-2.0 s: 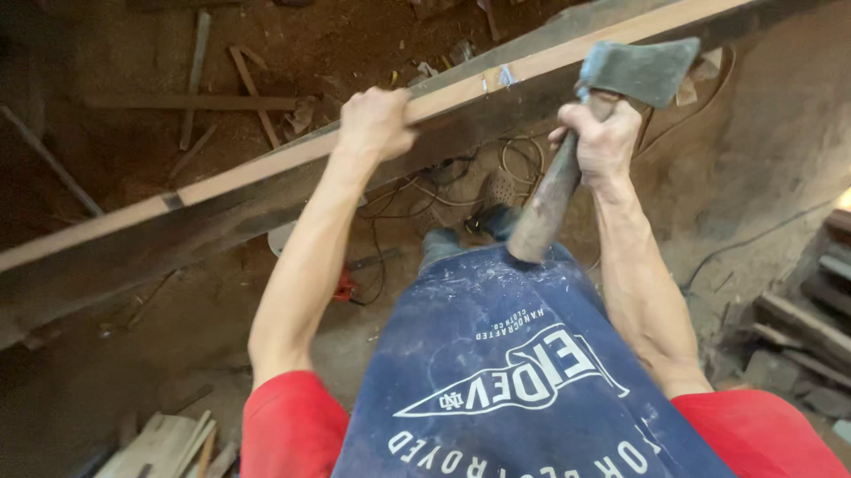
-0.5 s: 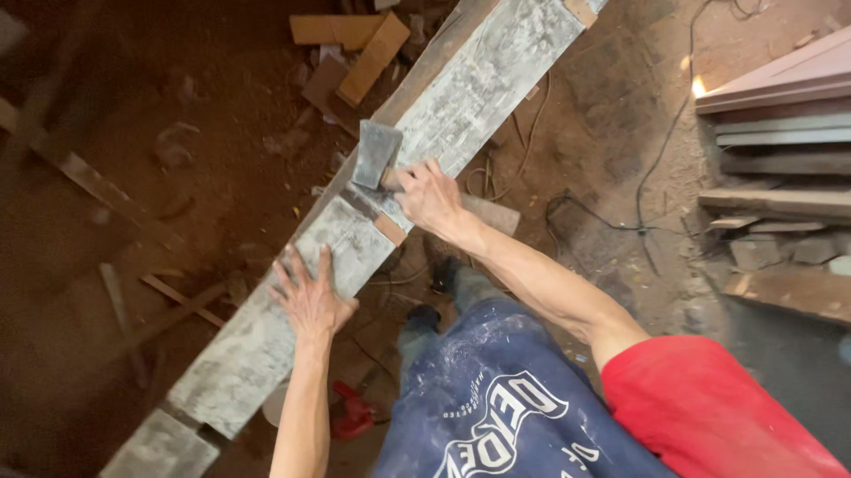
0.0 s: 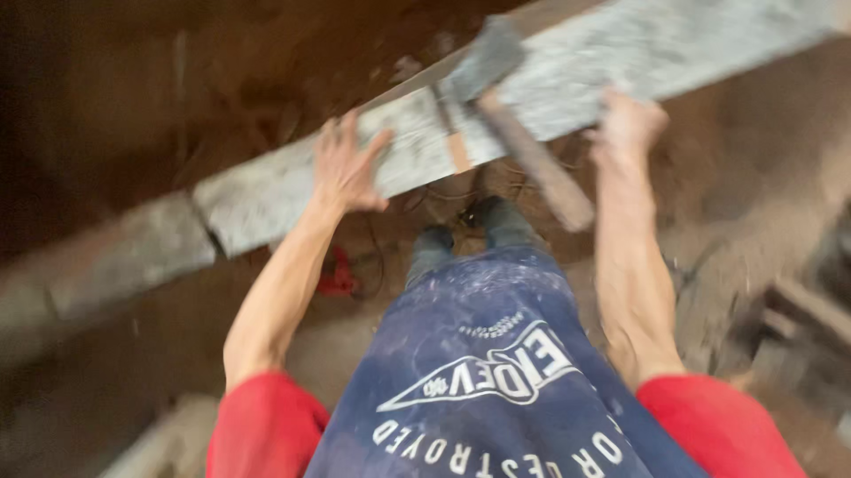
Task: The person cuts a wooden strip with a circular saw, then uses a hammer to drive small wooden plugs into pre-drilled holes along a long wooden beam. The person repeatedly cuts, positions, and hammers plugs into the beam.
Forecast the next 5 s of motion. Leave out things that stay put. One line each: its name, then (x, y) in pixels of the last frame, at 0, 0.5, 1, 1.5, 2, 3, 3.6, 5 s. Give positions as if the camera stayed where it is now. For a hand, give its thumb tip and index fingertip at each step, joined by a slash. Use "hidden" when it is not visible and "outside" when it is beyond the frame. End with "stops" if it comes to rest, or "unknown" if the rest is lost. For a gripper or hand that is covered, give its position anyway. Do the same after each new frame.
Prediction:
long notched beam with worn grey paint: (432, 139) (387, 131) stops
left hand: (378, 210)/(387, 137) (420, 199)/(416, 115) (426, 191)/(426, 161) (339, 335)/(339, 338) (351, 345)/(347, 348) (441, 344)/(446, 338) (421, 328)/(411, 317) (344, 210)/(307, 173)

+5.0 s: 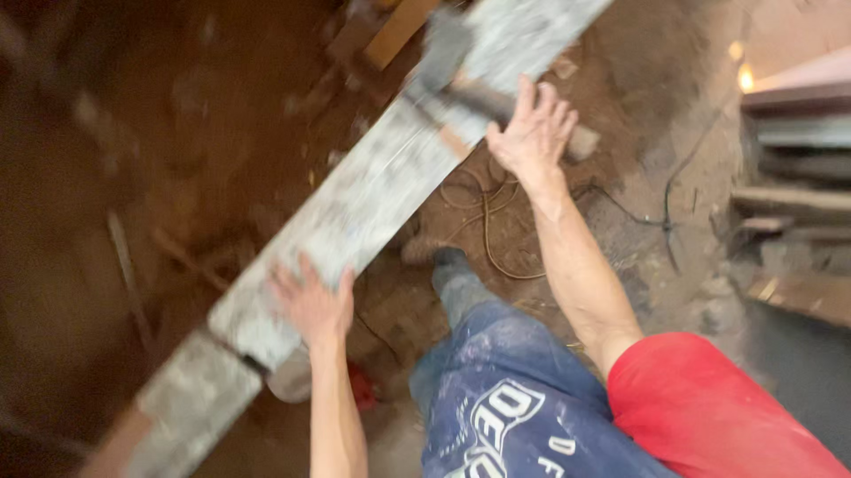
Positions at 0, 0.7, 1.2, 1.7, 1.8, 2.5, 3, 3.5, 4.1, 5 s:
hatchet-style hammer with wooden handle: (489, 98) (464, 167) (437, 209) stops
light wooden strip: hidden hidden (404, 154) (404, 154) (404, 154) (358, 164) (380, 171) (539, 244) outside (358, 413)
left hand: (352, 270)/(297, 250) (359, 307)/(335, 290) (441, 322)/(431, 323) (489, 241)/(482, 240) (480, 231)/(472, 216) (354, 180)/(342, 165) (370, 195)/(364, 199) (468, 298)/(454, 293) outside (369, 412)/(387, 403)
right hand: (489, 127)/(529, 70) (462, 209)/(481, 189) (470, 293)/(478, 278) (515, 242)/(512, 229) (503, 231)/(501, 217) (433, 235)/(431, 230) (425, 221)/(422, 216) (588, 187)/(586, 182) (433, 328)/(424, 330) (329, 363)/(329, 344)

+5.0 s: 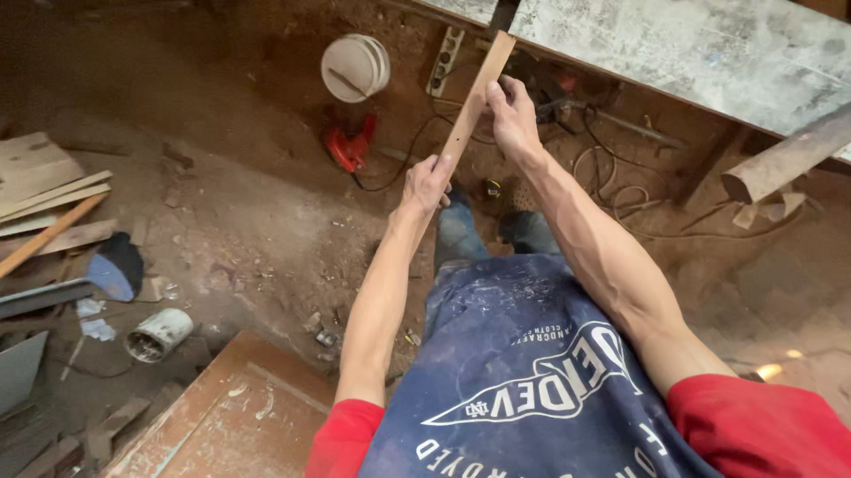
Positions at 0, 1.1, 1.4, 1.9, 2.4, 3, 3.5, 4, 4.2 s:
light wooden strip: (456, 143) (447, 125) (469, 107) (463, 110) (464, 105) (474, 101) (472, 112) (419, 166) (420, 213)
left hand: (448, 157)/(450, 173) (443, 152)/(446, 170) (460, 140)/(460, 161) (462, 141)/(460, 158) (461, 137)/(464, 154) (461, 142)/(464, 163) (458, 138)/(462, 160) (417, 192)/(416, 202) (419, 243)/(420, 249)
right hand: (492, 87)/(496, 81) outside (559, 10)/(565, 3) (543, 42)/(541, 13) (548, 42)/(536, 4) (557, 29)/outside (547, 18)/outside (559, 47)/(555, 37) (520, 174)/(518, 162)

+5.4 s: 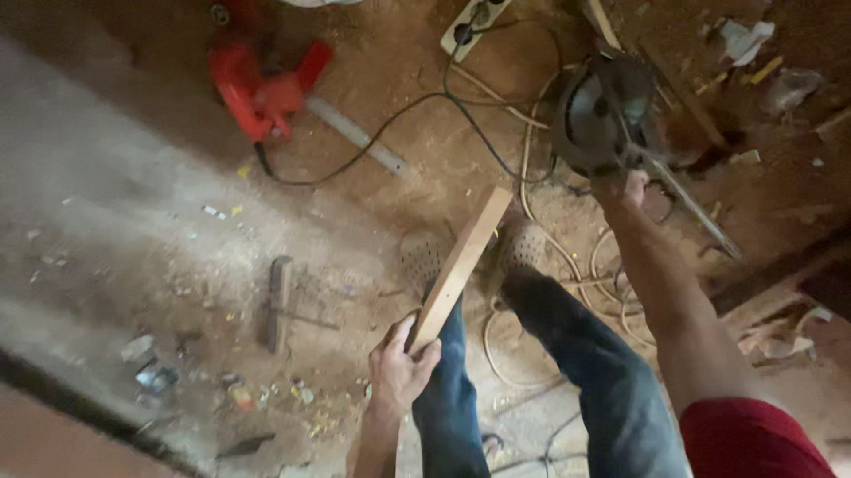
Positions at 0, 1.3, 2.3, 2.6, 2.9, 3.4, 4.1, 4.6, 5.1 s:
light wooden strip: (441, 299) outside (728, 397) outside outside outside outside outside outside
left hand: (436, 341)/(415, 312) outside outside/(616, 463) outside outside outside outside outside (547, 446)/(512, 374)

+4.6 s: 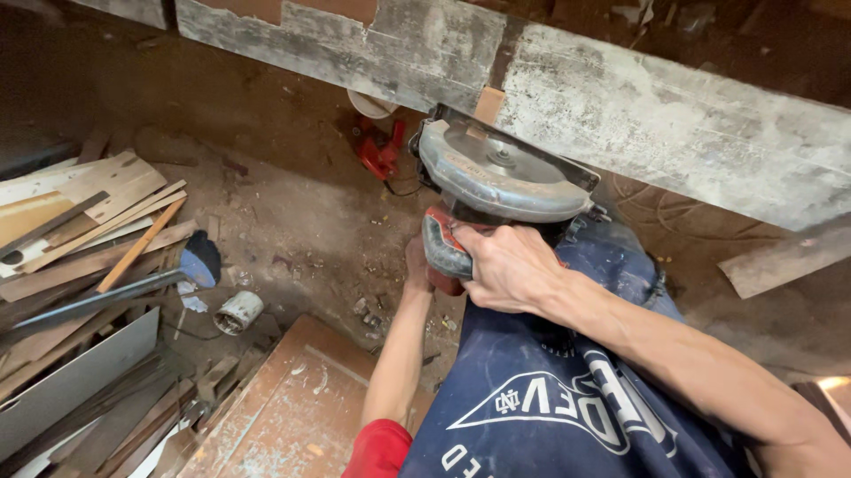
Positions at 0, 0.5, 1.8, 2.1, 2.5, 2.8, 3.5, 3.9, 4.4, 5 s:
hatchet-style hammer with wooden handle: (793, 258) (793, 258) (793, 258) (793, 258) (793, 258) (793, 258) (793, 258) (793, 258) (793, 258) (762, 194)
light wooden strip: (488, 109) (493, 101) (461, 289) (477, 264) (475, 227) (478, 205) (473, 216) hidden hidden hidden
red and grey circular saw: (495, 186) (473, 212) (578, 271) (588, 190) (607, 108) (592, 108) (577, 131) stops
small wooden plug: hidden hidden hidden hidden hidden hidden (515, 174) (574, 243) (586, 245) (512, 144)
left hand: (452, 234)/(447, 224) (447, 231)/(437, 216) (466, 313)/(447, 304) (477, 284)/(462, 278) (474, 239)/(462, 234) (476, 218)/(464, 212) (481, 218)/(469, 212) (549, 184)/(536, 175) (582, 250)/(583, 232) (508, 155)/(516, 146)
right hand: (479, 276)/(464, 238) (459, 280)/(448, 242) (569, 292)/(569, 263) (568, 214)/(574, 197) (583, 130)/(586, 123) (569, 141)/(571, 132) (506, 166)/(515, 162) (564, 241)/(572, 228) (788, 292)/(847, 307) (680, 205)/(773, 209)

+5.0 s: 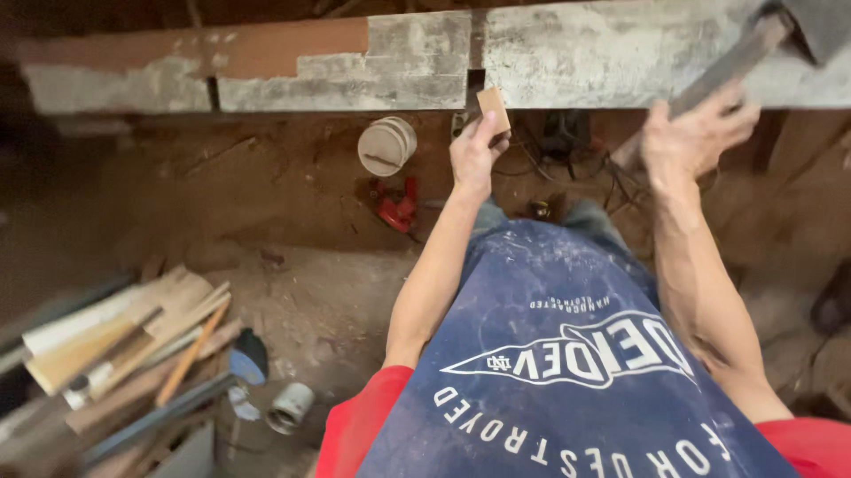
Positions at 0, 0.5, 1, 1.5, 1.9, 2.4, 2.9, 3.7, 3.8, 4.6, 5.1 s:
hatchet-style hammer with wooden handle: (731, 69) (735, 59) (732, 84) (681, 89) (690, 114) (728, 82) outside outside outside outside (659, 59)
long notched beam with worn grey paint: (585, 56) (585, 56) (585, 56) (564, 73) (581, 120) (568, 90) (557, 40) (578, 32) (582, 28) (578, 39) (539, 42)
small wooden plug: (493, 110) (623, 102) (746, 86) (683, 92) (689, 134) (759, 66) outside outside outside outside (693, 78)
left hand: (491, 116)/(498, 114) (556, 138)/(555, 117) (454, 117)/(473, 45) (448, 116)/(486, 27) (451, 158)/(486, 76) (429, 117)/(471, 59) (486, 67)/(504, 5) (728, 34)/outside (770, 37)/outside (741, 54)/(762, 0) (540, 72)/(517, 27)
right hand: (665, 114)/(750, 81) (620, 99)/(636, 99) (720, 83)/(763, 82) (657, 98)/(693, 90) (658, 132)/(695, 132) (716, 64)/(757, 66) outside outside outside outside (647, 95)/(684, 72)

